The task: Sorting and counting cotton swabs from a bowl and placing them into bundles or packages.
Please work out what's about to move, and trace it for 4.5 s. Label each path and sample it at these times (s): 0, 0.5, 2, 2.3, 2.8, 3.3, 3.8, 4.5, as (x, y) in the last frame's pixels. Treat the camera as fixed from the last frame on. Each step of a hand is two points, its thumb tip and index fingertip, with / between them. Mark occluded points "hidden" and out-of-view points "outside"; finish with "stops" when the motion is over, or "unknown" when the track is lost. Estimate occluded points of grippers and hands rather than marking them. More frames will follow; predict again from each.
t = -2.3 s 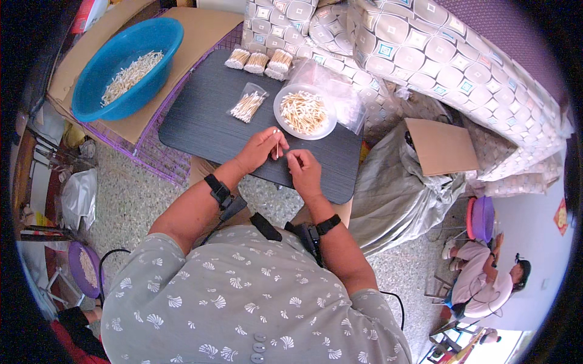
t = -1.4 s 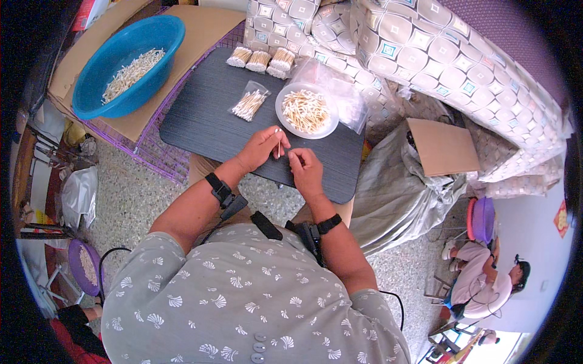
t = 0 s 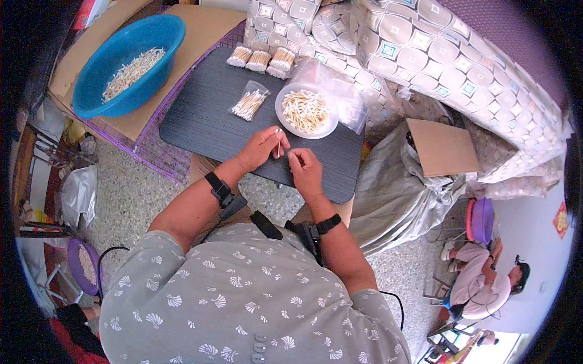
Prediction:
wooden cotton swab: hidden hidden hidden hidden hidden (303, 132) (295, 153) (291, 152)
left hand: (281, 134)/(284, 146) (281, 134)/(285, 147) (282, 134)/(285, 146) (280, 133)/(284, 145) (279, 133)/(283, 145) (278, 132)/(282, 143) (277, 124)/(282, 135) (291, 148)/(293, 149)
right hand: (290, 156)/(291, 156) (290, 155)/(291, 157) (300, 145)/(300, 145) (310, 122)/(314, 119) (304, 121)/(307, 122) (309, 121)/(308, 125) (294, 154)/(295, 152) (287, 158)/(293, 158)

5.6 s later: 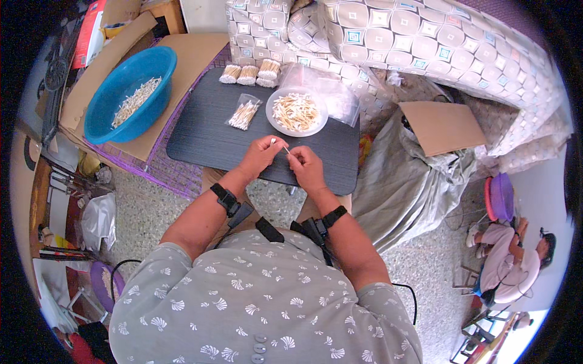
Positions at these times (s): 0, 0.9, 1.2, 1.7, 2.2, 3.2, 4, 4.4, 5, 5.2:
small bunch of cotton swabs: (272, 143) (280, 148) (277, 147) (276, 147) (277, 148) (277, 148) (276, 148) (276, 146) (282, 151) (283, 154)
wooden cotton swab: (289, 152) (298, 150) (291, 153) (291, 153) hidden hidden (288, 157) (289, 150) (301, 146) (300, 149)
left hand: (283, 144)/(286, 148) (289, 153)/(288, 153) (287, 152)/(288, 151) (288, 154)/(288, 151) (288, 153)/(291, 149) (287, 151)/(288, 151) (286, 153)/(286, 153) (287, 151)/(288, 150) (294, 155)/(295, 157) (295, 160)/(296, 162)
right hand: (289, 157)/(291, 155) (297, 150)/(297, 153) (289, 159)/(292, 156) (288, 159)/(292, 156) (287, 160)/(288, 156) (288, 159)/(290, 156) (287, 160)/(291, 158) (289, 158)/(293, 157) (301, 147)/(302, 146) (299, 149)/(302, 151)

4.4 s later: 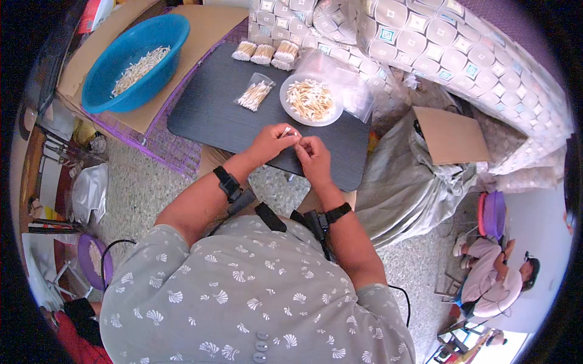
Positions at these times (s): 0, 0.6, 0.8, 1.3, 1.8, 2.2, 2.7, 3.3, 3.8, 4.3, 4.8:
small bunch of cotton swabs: (285, 132) (292, 139) (293, 143) (298, 135) (300, 132) (271, 124) (271, 129) (269, 124) (286, 105) (293, 124) (289, 122)
wooden cotton swab: (298, 138) (313, 137) (312, 139) (307, 138) hidden hidden hidden hidden hidden hidden hidden
wooden cotton swab: hidden hidden hidden hidden hidden hidden hidden (340, 108) (306, 123) (309, 133) (313, 135)
left hand: (296, 139)/(297, 138) (305, 145)/(305, 147) (305, 150)/(305, 152) (310, 140)/(317, 140) (309, 134)/(317, 139) (276, 116)/(284, 127) (277, 128)/(281, 128) (277, 125)/(281, 125) (299, 105)/(311, 109) (312, 132)/(317, 135) (307, 128)/(311, 134)
right hand: (297, 147)/(302, 146) (313, 137)/(315, 137) (312, 140)/(313, 142) (305, 148)/(305, 145) (302, 151)/(304, 149) (322, 131)/(324, 129) (323, 102)/(322, 98) (334, 106)/(336, 103) (308, 127)/(306, 130) (308, 143)/(307, 143) (316, 143)/(320, 143)

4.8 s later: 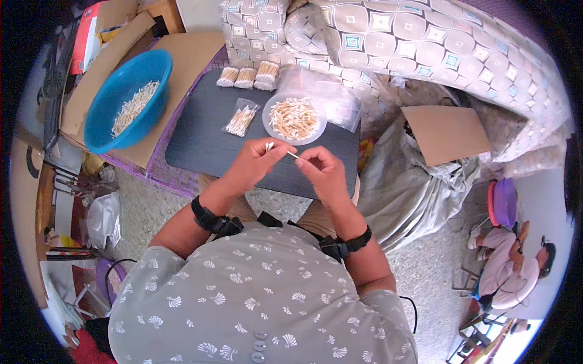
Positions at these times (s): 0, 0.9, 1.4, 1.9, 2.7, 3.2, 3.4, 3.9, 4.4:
small bunch of cotton swabs: (269, 147) (273, 148) (276, 150) (278, 147) (248, 144) (253, 148) (252, 147) (262, 134) (268, 150)
wooden cotton swab: hidden hidden hidden hidden hidden hidden hidden (287, 145) (287, 158)
left hand: (286, 151)/(292, 155) (291, 152)/(299, 152) (293, 154)/(300, 156) (290, 150)/(295, 157) (255, 145)/(259, 145) (258, 147)/(261, 146) (257, 147)/(261, 147) (276, 135)/(286, 134) (286, 154)/(293, 154)
right hand: (298, 164)/(303, 162) (294, 166)/(295, 167) (292, 167)/(297, 165) (291, 165)/(294, 162) (296, 124)/(298, 115) (293, 118)/(296, 116) (303, 128)/(303, 122) (296, 160)/(291, 154) (291, 170)/(289, 168)

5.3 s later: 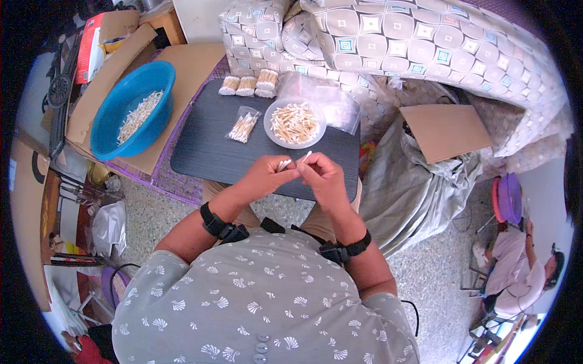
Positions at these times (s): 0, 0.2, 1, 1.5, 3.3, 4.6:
small bunch of cotton swabs: (283, 165) (274, 158) (282, 158) (260, 146) (263, 147) (279, 153)
wooden cotton swab: (304, 158) (302, 163) (293, 161) hidden hidden hidden
left hand: (297, 173)/(292, 179) (293, 165)/(290, 170) (294, 160)/(299, 167) (267, 144)/(275, 154) (264, 150)/(264, 147) (292, 156)/(296, 153)
right hand: (302, 165)/(303, 166) (301, 166)/(300, 168) (291, 173)/(298, 169) (293, 169)/(297, 164) (297, 162)/(296, 160) (292, 164)/(298, 163)

